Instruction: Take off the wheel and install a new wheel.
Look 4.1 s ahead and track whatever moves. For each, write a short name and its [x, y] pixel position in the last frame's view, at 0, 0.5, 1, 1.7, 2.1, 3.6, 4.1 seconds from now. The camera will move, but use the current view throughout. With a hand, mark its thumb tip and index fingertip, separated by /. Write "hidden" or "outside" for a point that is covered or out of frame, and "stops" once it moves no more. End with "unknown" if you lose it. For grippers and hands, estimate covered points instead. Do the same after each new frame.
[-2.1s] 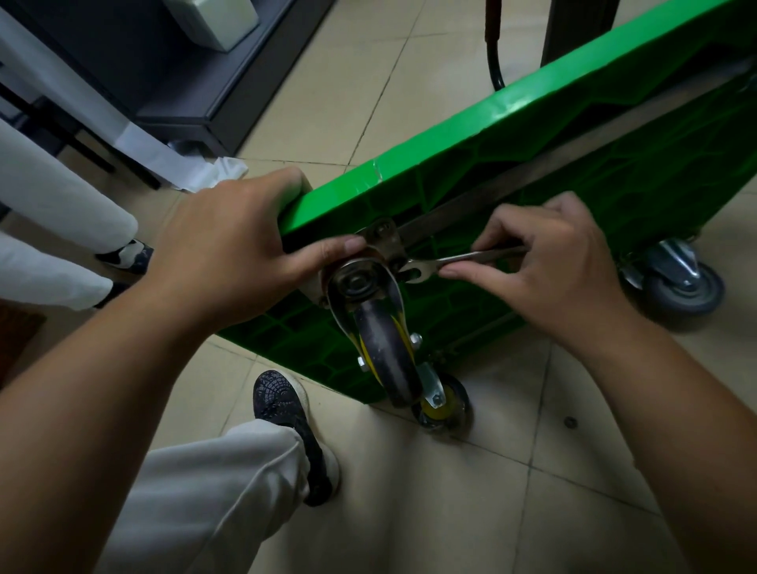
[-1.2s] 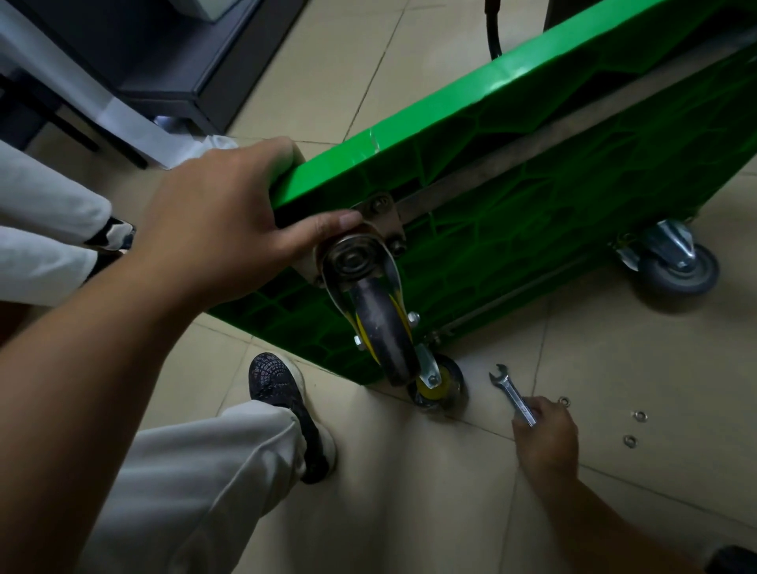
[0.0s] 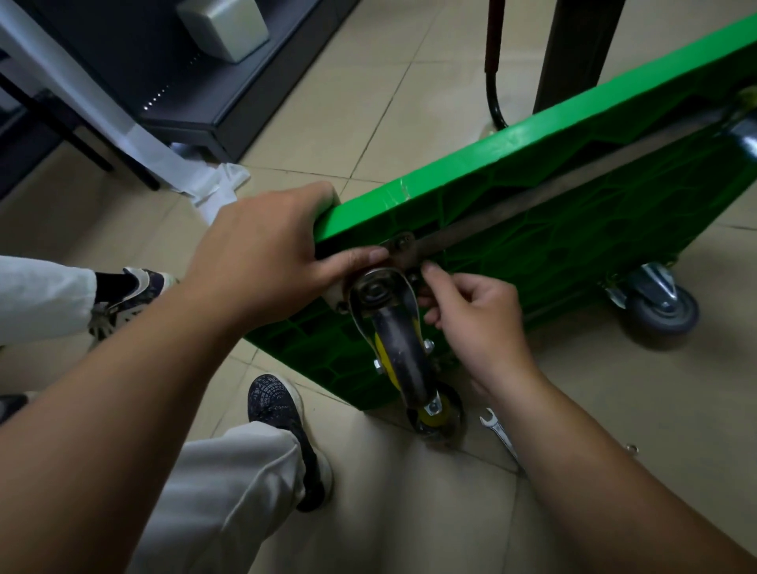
small steel hex nut: [419, 276] [412, 277] [414, 277] [415, 278] [413, 279] [456, 321] [560, 450]
right hand: [426, 263]/[418, 302] [410, 279]/[414, 293] [409, 287]/[421, 287] [412, 289]/[426, 284] [412, 293]/[424, 276] [456, 330]/[463, 318] [555, 457]/[563, 456]

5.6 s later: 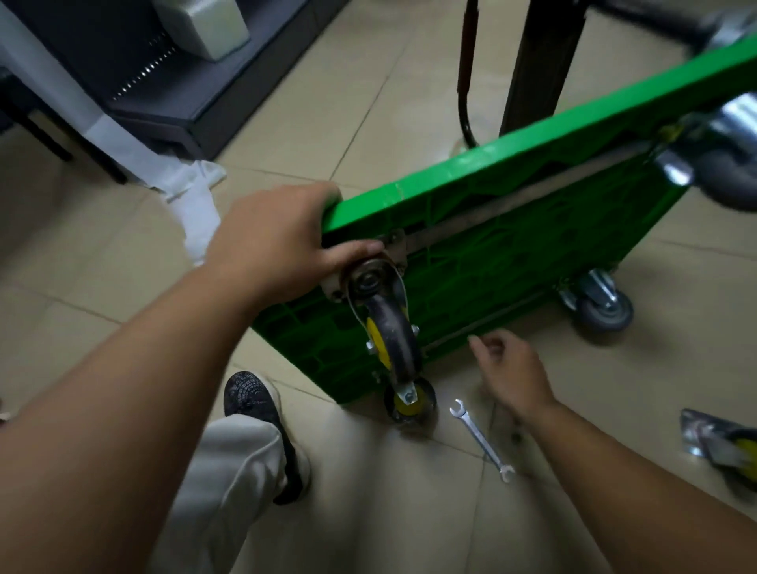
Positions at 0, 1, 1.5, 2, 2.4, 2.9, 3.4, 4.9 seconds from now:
green platform cart: [485, 243] [504, 233] [506, 227] [478, 227] [442, 254] [409, 230] [409, 230] [530, 217]
worn caster wheel with yellow hub: [383, 314] [367, 295] [363, 275] [472, 319] outside outside outside hidden
caster wheel with yellow hub and orange ring: [725, 447] [725, 447] [725, 447] [725, 447] [725, 447] [725, 447] [725, 447] [471, 299]
left hand: [380, 243]/[328, 226] [314, 248]/[327, 195] [309, 219]/[327, 168] [313, 223]/[329, 176] [378, 244]/[381, 180] [645, 374]/[637, 372] [687, 440]/[677, 411] [306, 242]/[301, 187]
right hand: [473, 339]/[480, 349] [353, 313]/[395, 292] [348, 288]/[391, 265] [455, 355]/[497, 329] outside outside outside [448, 331]/[475, 315]

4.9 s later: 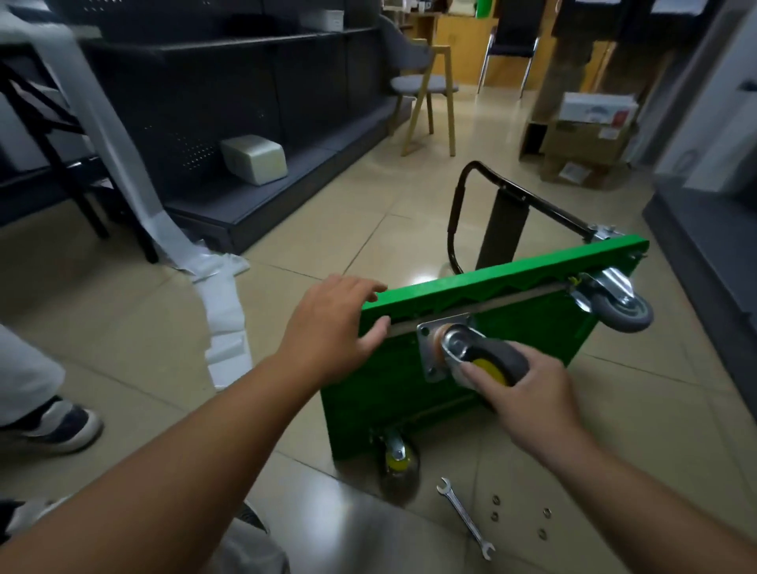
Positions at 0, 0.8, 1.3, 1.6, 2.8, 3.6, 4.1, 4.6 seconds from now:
green platform cart: [497, 325] [483, 340] [482, 339] [480, 338] [435, 300] [430, 305] [427, 302] [422, 300]
caster wheel with yellow hub and orange ring: [475, 354] [408, 352] [407, 356] [404, 354] [433, 329] [443, 333] stops
left hand: [386, 318]/[382, 289] [375, 317]/[366, 298] [371, 330]/[366, 301] [368, 329]/[366, 298] [401, 320]/[382, 297] [405, 321]/[396, 285] stops
right hand: [463, 371]/[478, 362] [397, 369]/[416, 344] [403, 379]/[420, 346] [397, 380]/[415, 347] [430, 350]/[434, 320] [490, 372]/[486, 371] [496, 516]/[514, 505] [490, 519]/[496, 516]

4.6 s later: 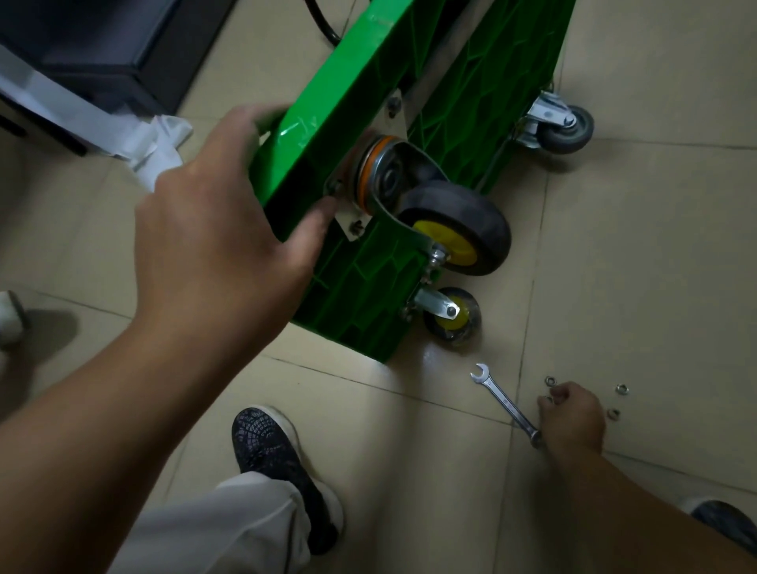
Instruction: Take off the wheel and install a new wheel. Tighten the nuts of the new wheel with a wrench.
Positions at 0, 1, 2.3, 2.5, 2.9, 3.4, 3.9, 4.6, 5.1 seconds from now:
green platform cart: [432, 118] [486, 61] [468, 115] [464, 105] [449, 101] [444, 102] [447, 92] stops
caster wheel with yellow hub and orange ring: [432, 211] [466, 267] [483, 280] [469, 240] [475, 241] [468, 232] [455, 219] [435, 205] [442, 216]
small steel hex nut: [551, 399] hidden [394, 347] [385, 273] [380, 260] [363, 257] [365, 251] [362, 252] [368, 257]
left hand: [331, 198]/[287, 107] [380, 289]/[336, 197] [374, 287]/[320, 142] [372, 272]/[324, 132] [363, 260]/[328, 123] [362, 254]/[325, 108] [361, 258]/[336, 108] [363, 254]/[332, 105] [362, 254]/[330, 100]

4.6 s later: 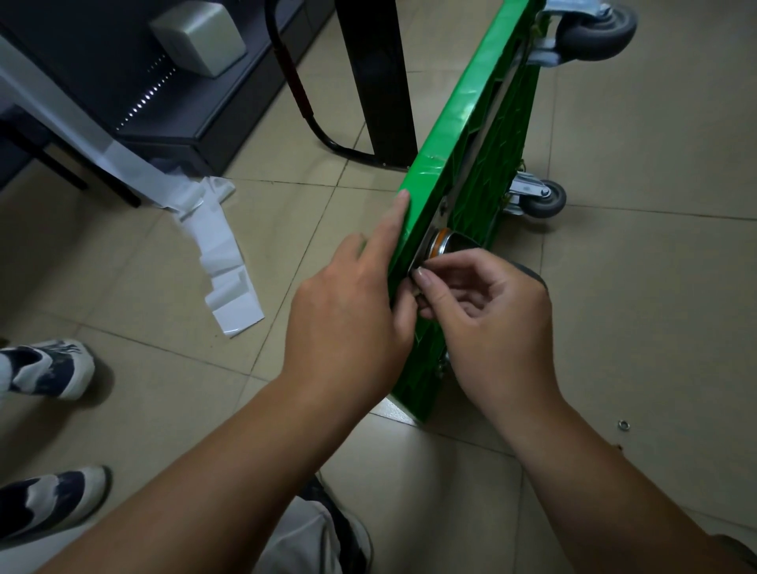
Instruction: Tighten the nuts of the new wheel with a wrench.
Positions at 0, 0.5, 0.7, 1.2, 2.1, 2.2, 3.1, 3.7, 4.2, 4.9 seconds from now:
green platform cart: [467, 178] [470, 178] [469, 175] [468, 174] [471, 172] [470, 172] [470, 170] [459, 187] [460, 184] [515, 161]
silver open-end wrench: [491, 418] [491, 418] [491, 418] [491, 418] hidden hidden hidden [518, 439] [518, 435] [555, 357]
caster wheel with yellow hub and orange ring: [461, 245] [465, 252] [462, 245] [458, 243] [478, 258] [481, 264] [483, 268] [489, 282] [491, 284] [545, 287]
left hand: [410, 278]/[396, 182] [409, 277]/[396, 179] [411, 277]/[398, 181] [412, 275]/[396, 177] [415, 284]/[397, 180] [418, 283]/[397, 178] [410, 288]/[400, 174] [416, 290]/[395, 194] [419, 294]/[398, 200] [463, 302]/[458, 183]
right hand: [423, 275]/[426, 267] [428, 268]/[422, 284] [429, 271]/[429, 268] [428, 266]/[430, 270] [422, 287]/[421, 272] [421, 281]/[419, 283] [471, 306]/[474, 290] [519, 462]/[541, 438] [534, 456]/[533, 452] [564, 390]/[524, 394]

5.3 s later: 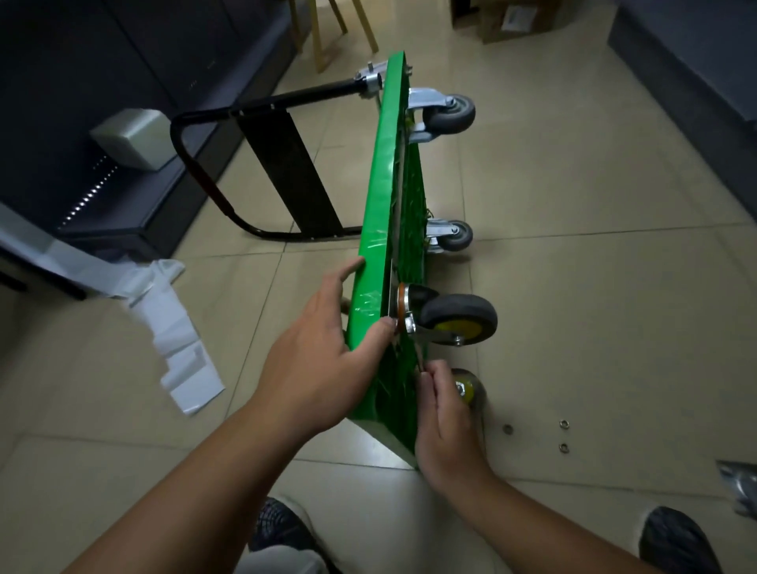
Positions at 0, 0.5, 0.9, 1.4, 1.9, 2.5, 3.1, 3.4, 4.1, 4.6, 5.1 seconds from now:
green platform cart: [393, 231] [399, 240] [400, 243] [399, 242] [403, 230] [408, 232] stops
silver open-end wrench: [420, 357] [402, 360] [406, 365] [422, 399] [411, 350] [413, 347] [406, 361] [408, 398] [416, 354] [412, 356] [399, 379]
small steel hex nut: [395, 322] [391, 326] [396, 324] [402, 326] [398, 323] [396, 328] [398, 323] [407, 318] [393, 328] [384, 332] [396, 322]
left hand: [395, 313]/[369, 251] [389, 324]/[372, 248] [390, 321]/[373, 250] [397, 317]/[375, 245] [396, 328]/[381, 250] [397, 332]/[385, 250] [393, 329]/[378, 252] [393, 329]/[378, 254] [392, 296]/[376, 229] [384, 296]/[369, 228] [385, 296]/[368, 229]
right hand: [422, 374]/[408, 386] [404, 371]/[391, 379] [409, 382]/[396, 394] [425, 405]/[411, 449] [413, 360]/[398, 355] [420, 352]/[404, 349] [404, 377]/[396, 398] [399, 374]/[392, 434] [420, 355]/[409, 362] [406, 362]/[409, 356] [381, 379]/[373, 431]

